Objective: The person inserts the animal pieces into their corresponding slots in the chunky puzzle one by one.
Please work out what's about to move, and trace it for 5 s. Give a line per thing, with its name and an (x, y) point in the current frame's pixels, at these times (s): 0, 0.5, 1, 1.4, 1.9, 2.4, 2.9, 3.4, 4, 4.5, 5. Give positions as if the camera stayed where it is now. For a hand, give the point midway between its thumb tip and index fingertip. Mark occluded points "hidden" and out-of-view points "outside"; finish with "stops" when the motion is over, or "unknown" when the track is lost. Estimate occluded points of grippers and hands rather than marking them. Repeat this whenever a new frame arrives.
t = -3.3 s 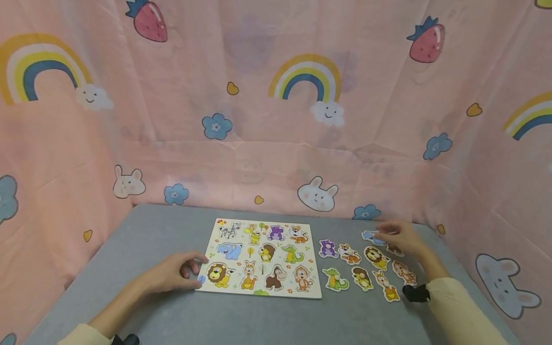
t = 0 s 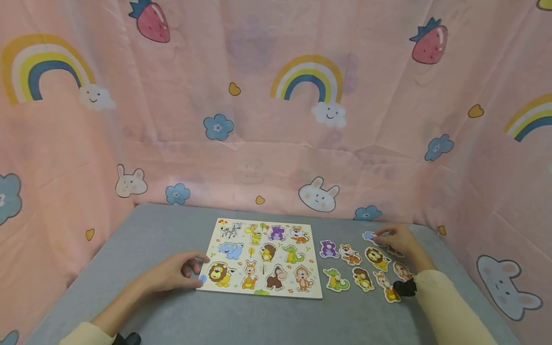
blue elephant puzzle piece: (372, 237) (372, 236) (372, 235) (365, 233) (351, 235) (337, 235) (315, 237) (295, 239) (265, 240) (245, 243) (229, 247)
right hand: (380, 237) (380, 236) (380, 236) (373, 233) (360, 235) (346, 234) (324, 237) (304, 238) (275, 241) (255, 243) (242, 246)

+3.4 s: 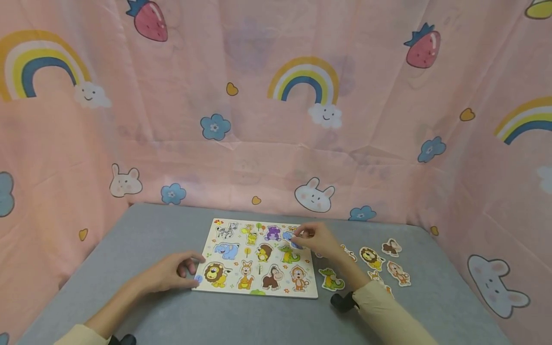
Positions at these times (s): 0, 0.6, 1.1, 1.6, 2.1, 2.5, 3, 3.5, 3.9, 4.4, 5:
blue elephant puzzle piece: (292, 239) (261, 240) (241, 243) (225, 247) stops
right hand: (301, 238) (272, 241) (251, 243) (238, 246) (235, 249) (235, 249) (234, 247) (234, 247) (233, 247) (235, 245) (262, 234)

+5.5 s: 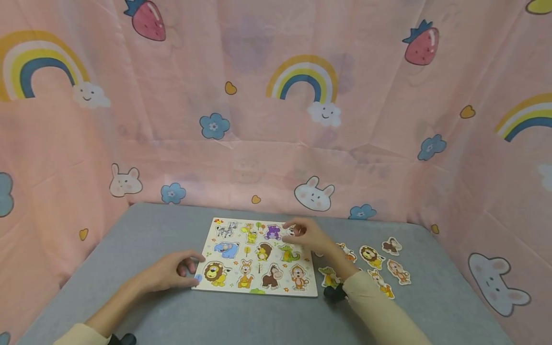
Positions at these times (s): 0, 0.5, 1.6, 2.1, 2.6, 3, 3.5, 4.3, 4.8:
purple hippo puzzle piece: (323, 248) (323, 248) (323, 248) (323, 247) (319, 242) (305, 236) (293, 231) (274, 231) (270, 231)
right hand: (291, 233) (315, 235) (331, 246) (330, 246) (327, 240) (313, 234) (301, 231) (285, 228) (280, 228)

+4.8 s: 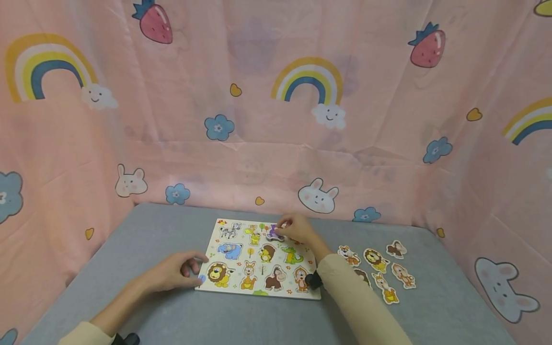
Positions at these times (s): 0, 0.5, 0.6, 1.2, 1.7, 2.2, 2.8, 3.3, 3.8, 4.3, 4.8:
right hand: (283, 229) (284, 230) (284, 231) (284, 232) (284, 231) (291, 225) (310, 222) (327, 227) (337, 234) (348, 239) (355, 247)

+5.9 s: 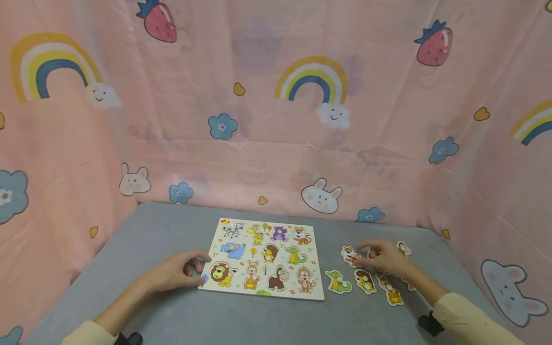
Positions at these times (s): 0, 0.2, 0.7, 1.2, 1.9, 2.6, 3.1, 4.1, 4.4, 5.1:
orange tiger puzzle piece: (352, 256) (352, 256) (352, 256) (348, 253) (331, 246) (313, 239) (305, 235) stops
right hand: (362, 256) (360, 256) (358, 255) (355, 252) (338, 245) (322, 236) (314, 233) (308, 234) stops

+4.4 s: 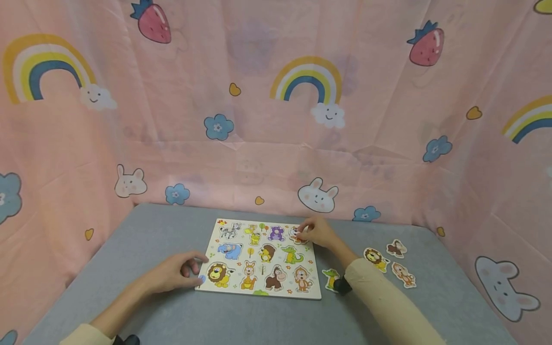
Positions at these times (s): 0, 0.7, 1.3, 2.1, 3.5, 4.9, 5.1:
right hand: (305, 233) (305, 235) (316, 231) (332, 231) (359, 253) (366, 277) (366, 277)

